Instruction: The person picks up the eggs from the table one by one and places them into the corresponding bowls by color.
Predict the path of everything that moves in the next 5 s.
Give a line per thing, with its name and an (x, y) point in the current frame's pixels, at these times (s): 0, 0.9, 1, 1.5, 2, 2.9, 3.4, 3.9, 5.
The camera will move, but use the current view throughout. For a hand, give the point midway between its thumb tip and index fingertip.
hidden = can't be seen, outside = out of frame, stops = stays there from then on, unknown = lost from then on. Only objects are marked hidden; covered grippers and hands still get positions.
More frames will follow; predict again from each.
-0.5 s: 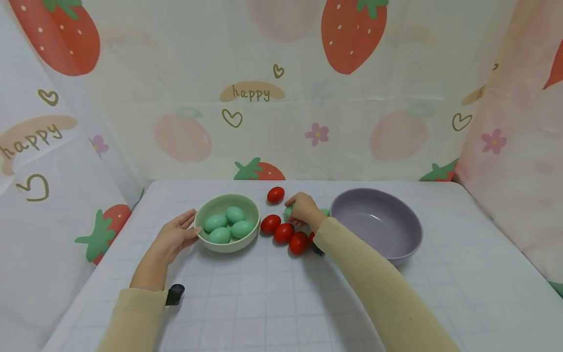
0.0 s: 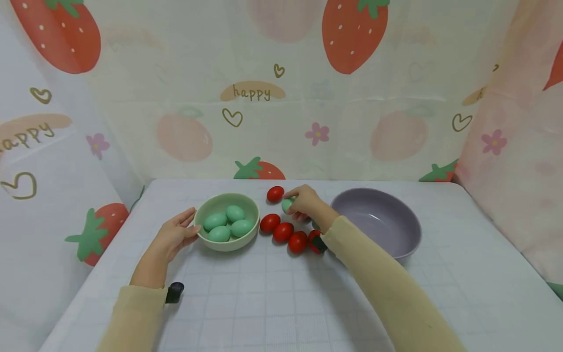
green egg: (289, 205) (265, 206) (262, 207) (244, 212) (232, 216) (227, 219) stops
right hand: (282, 203) (260, 203) (257, 203) (241, 208) (229, 212) (230, 213) (242, 202) (275, 193) (304, 207)

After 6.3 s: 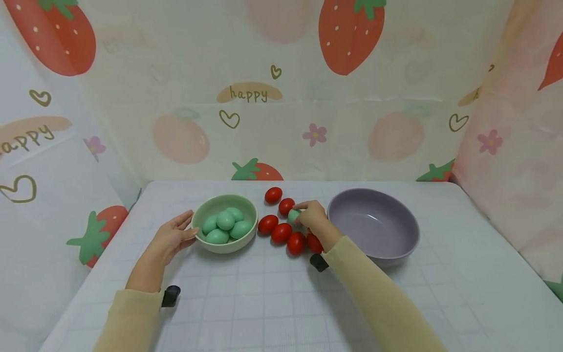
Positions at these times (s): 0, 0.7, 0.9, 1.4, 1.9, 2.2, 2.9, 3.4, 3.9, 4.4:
green egg: (295, 216) (288, 213) (284, 211) (268, 211) (252, 215) (244, 221) (231, 230) (230, 232) (232, 233) (233, 236)
right hand: (291, 212) (284, 208) (280, 206) (266, 205) (253, 208) (244, 214) (233, 222) (232, 225) (238, 222) (261, 204)

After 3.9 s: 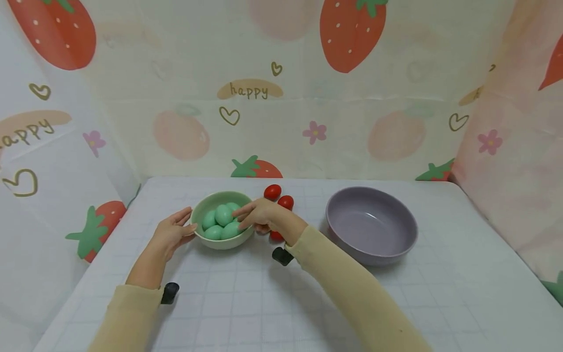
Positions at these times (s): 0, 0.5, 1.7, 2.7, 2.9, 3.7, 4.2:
left hand: (198, 213) (195, 215) (201, 205) (230, 208) (237, 208) (264, 215) (280, 220)
right hand: (237, 218) (260, 201) (332, 182) (378, 180) (385, 183) (396, 198) (397, 201)

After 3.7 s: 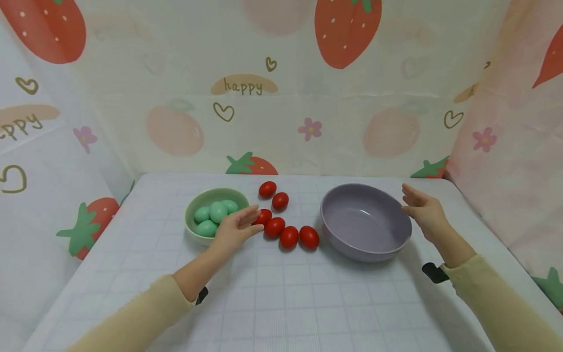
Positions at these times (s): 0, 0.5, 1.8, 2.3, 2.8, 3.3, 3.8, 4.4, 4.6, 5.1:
red egg: (309, 238) (309, 238) (309, 238) (309, 237) (310, 237) (304, 222) (307, 211) (321, 207) (328, 207) (338, 208)
left hand: (259, 213) (275, 217) (309, 222) (309, 228) (309, 228) (305, 215) (307, 205) (321, 200) (327, 201) (336, 202)

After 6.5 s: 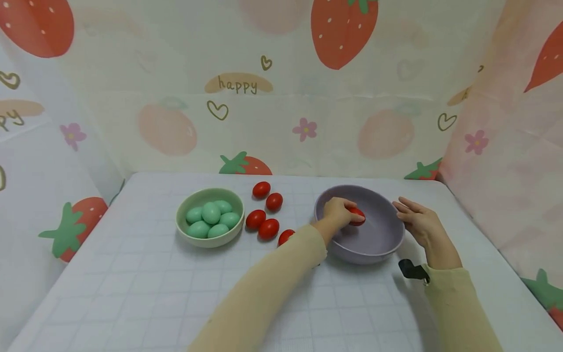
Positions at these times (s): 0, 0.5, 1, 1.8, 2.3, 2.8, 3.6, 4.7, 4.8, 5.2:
left hand: (351, 209) (348, 216) (349, 215) (332, 203) (307, 210) (291, 225) (289, 238) (289, 234) (290, 234) (291, 228)

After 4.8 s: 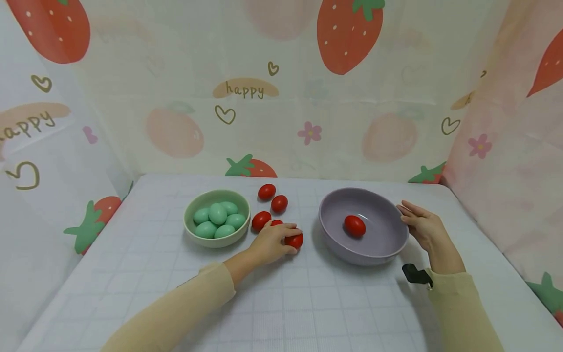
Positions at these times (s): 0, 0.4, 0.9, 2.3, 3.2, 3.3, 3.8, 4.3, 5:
red egg: (294, 240) (297, 234) (303, 228) (347, 220) (375, 230) (377, 232) (379, 241) (377, 245) (373, 245)
left hand: (295, 235) (296, 230) (303, 223) (345, 215) (370, 226) (372, 227) (372, 235) (373, 241) (366, 240)

